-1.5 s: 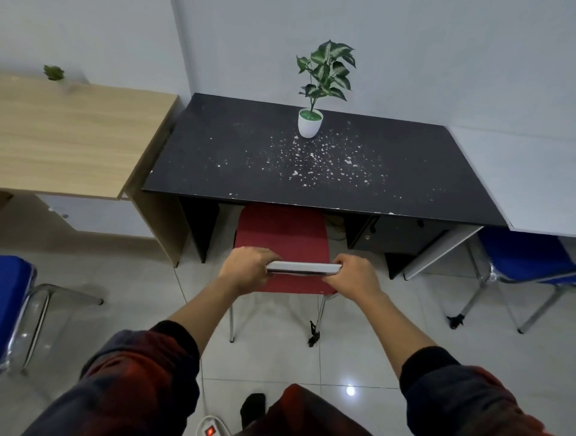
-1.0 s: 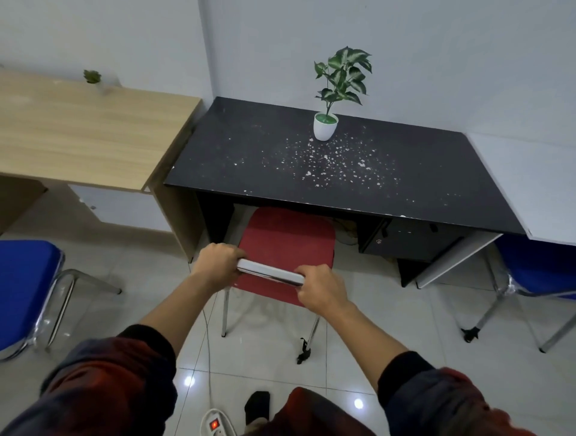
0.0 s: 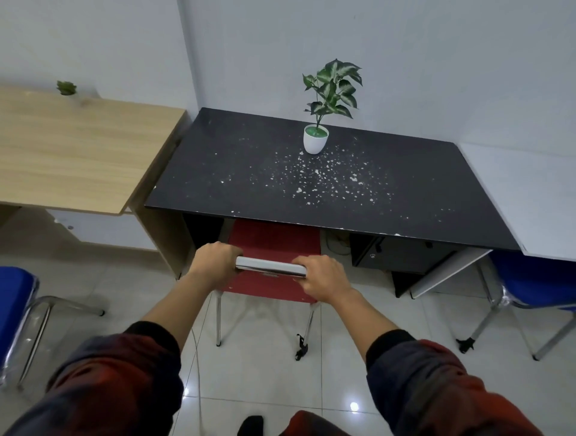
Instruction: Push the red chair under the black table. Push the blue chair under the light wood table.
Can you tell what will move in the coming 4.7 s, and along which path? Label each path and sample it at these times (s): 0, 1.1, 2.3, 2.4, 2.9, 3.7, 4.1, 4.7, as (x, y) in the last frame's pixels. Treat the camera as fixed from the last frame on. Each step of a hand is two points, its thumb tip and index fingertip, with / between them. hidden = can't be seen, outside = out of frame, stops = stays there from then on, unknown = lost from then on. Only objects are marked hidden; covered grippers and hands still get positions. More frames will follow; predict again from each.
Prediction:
red chair with chrome frame: (272, 263) (276, 261) (276, 253) (276, 255) (277, 255) (282, 252) (277, 240) (277, 240)
left hand: (238, 266)/(240, 262) (242, 239)/(247, 232) (249, 222)/(257, 215) (252, 226)/(258, 217) (255, 226)/(258, 218) (259, 239)/(251, 199) (255, 271)/(250, 252) (172, 361)/(162, 341)
right hand: (293, 273)/(290, 263) (291, 243)/(292, 236) (303, 225)/(299, 219) (304, 227)/(300, 221) (303, 229)/(300, 222) (308, 238)/(322, 209) (288, 262)/(310, 238) (235, 337)/(236, 339)

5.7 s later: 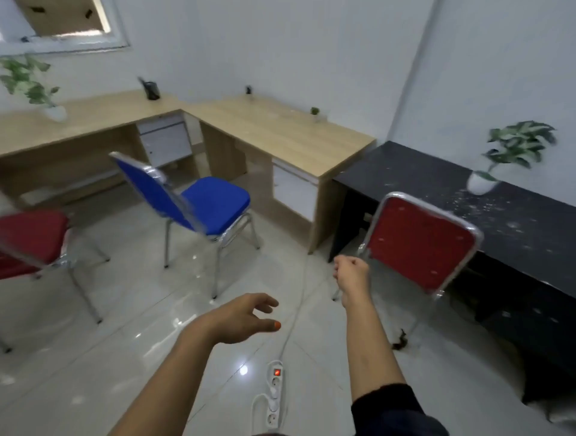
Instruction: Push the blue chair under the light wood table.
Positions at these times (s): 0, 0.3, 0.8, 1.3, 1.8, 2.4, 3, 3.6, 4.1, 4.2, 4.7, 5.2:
blue chair with chrome frame: (193, 207) (193, 207) (193, 207) (193, 207) (193, 207) (128, 158) (139, 164) (158, 156) (176, 150) (180, 149) (191, 151) (195, 144)
left hand: (281, 322)/(280, 301) (96, 319)/(96, 306) (37, 299)/(43, 283) (32, 213)/(33, 209) (79, 164)/(80, 165) (115, 161)/(121, 149) (122, 164)/(130, 163) (143, 155)/(150, 153) (157, 149)/(161, 147) (161, 149)/(164, 148) (181, 158)/(178, 158) (184, 150)/(185, 151)
right hand: (338, 260)/(337, 262) (103, 308)/(113, 299) (66, 279)/(84, 267) (52, 223)/(62, 221) (120, 181)/(123, 183) (128, 161)/(144, 157) (141, 174)/(151, 173) (168, 164)/(173, 163) (175, 154)/(181, 154) (178, 153)/(185, 154) (196, 156)/(199, 156) (197, 150)/(201, 149)

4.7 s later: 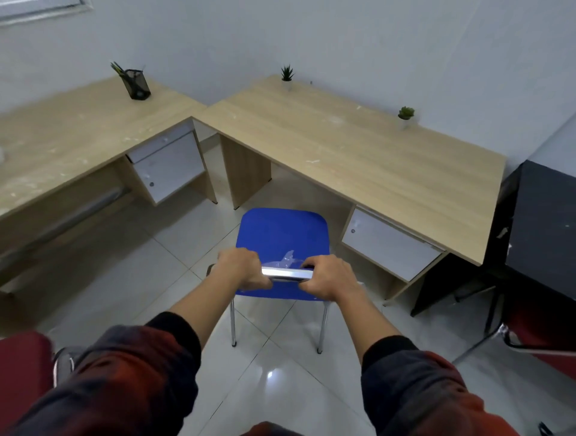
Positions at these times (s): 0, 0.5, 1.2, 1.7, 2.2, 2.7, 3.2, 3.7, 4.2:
blue chair with chrome frame: (284, 261) (281, 245) (266, 226) (254, 210) (258, 194) (255, 186) (237, 182) (245, 175) (244, 172)
left hand: (270, 281)/(254, 271) (264, 256)/(259, 248) (235, 222)/(230, 215) (207, 197)/(205, 191) (220, 174)/(216, 167) (216, 165)/(215, 159) (191, 159)/(195, 153) (210, 151)/(214, 147) (219, 146)/(217, 142)
right hand: (302, 281)/(300, 269) (294, 258)/(294, 246) (261, 228)/(267, 219) (229, 206)/(240, 200) (231, 183)/(243, 176) (226, 176)/(244, 174) (204, 169)/(219, 170) (222, 164)/(232, 161) (226, 158)/(234, 155)

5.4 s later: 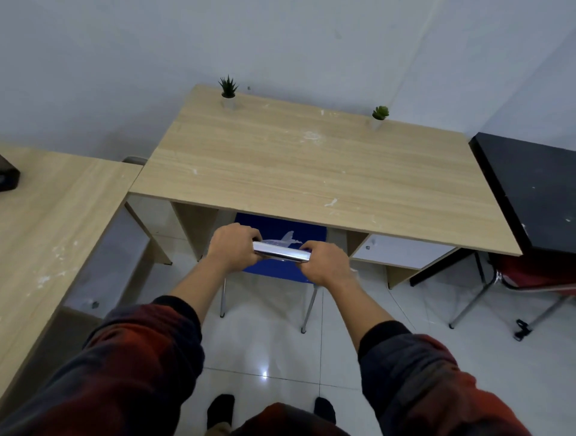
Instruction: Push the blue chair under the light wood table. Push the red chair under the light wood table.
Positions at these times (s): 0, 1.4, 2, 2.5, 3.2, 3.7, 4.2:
blue chair with chrome frame: (281, 256) (289, 244) (285, 244) stops
left hand: (269, 251)/(259, 241) (278, 228)/(267, 213) (282, 268)/(267, 213) (309, 311)/(295, 287) (385, 382)/(365, 355) outside outside
right hand: (300, 261)/(299, 248) (318, 237)/(312, 227) (304, 268)/(320, 218) (325, 282)/(328, 264) (420, 349)/(411, 349) outside outside

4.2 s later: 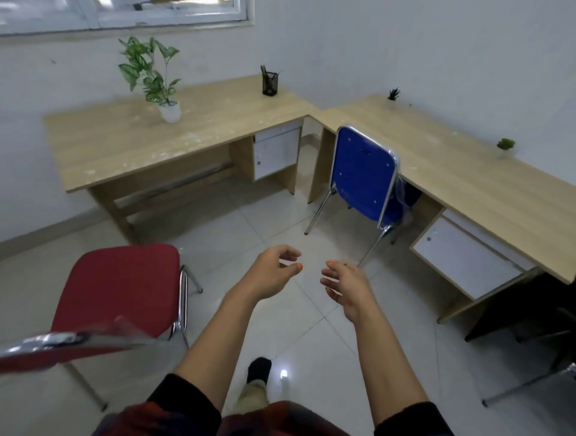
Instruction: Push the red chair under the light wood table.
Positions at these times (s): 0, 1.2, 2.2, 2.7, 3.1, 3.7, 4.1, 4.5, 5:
red chair with chrome frame: (108, 310) (119, 309) (133, 299) (155, 313) (162, 320) (168, 314) (167, 306) (175, 304) (187, 291)
left hand: (301, 263)/(300, 253) outside outside outside outside outside outside outside (7, 331)/(37, 323)
right hand: (329, 265)/(326, 266) outside (5, 368)/(31, 337) outside/(16, 382) outside outside/(14, 390) outside/(10, 374) (26, 371)/(40, 359) (74, 342)/(84, 328)

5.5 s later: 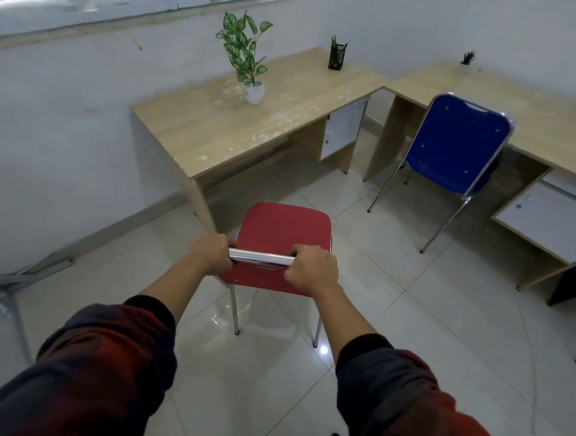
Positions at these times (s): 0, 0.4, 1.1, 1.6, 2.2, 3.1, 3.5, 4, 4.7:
red chair with chrome frame: (277, 252) (298, 234) (287, 216) (319, 206) (348, 191) (345, 156) (363, 148) (366, 144) (352, 137)
left hand: (231, 261)/(239, 255) (258, 248)/(265, 243) (250, 225)/(255, 221) (315, 222)/(314, 217) (331, 207)/(328, 202) (332, 173)/(327, 170) (356, 166)/(347, 164) (355, 162)/(350, 158) (343, 152)/(338, 147)
right hand: (293, 269)/(289, 258) (320, 248)/(315, 240) (304, 227)/(304, 223) (363, 213)/(357, 208) (373, 194)/(369, 190) (366, 158)/(361, 155) (387, 145)/(381, 145) (384, 142)/(377, 141) (368, 135)/(363, 134)

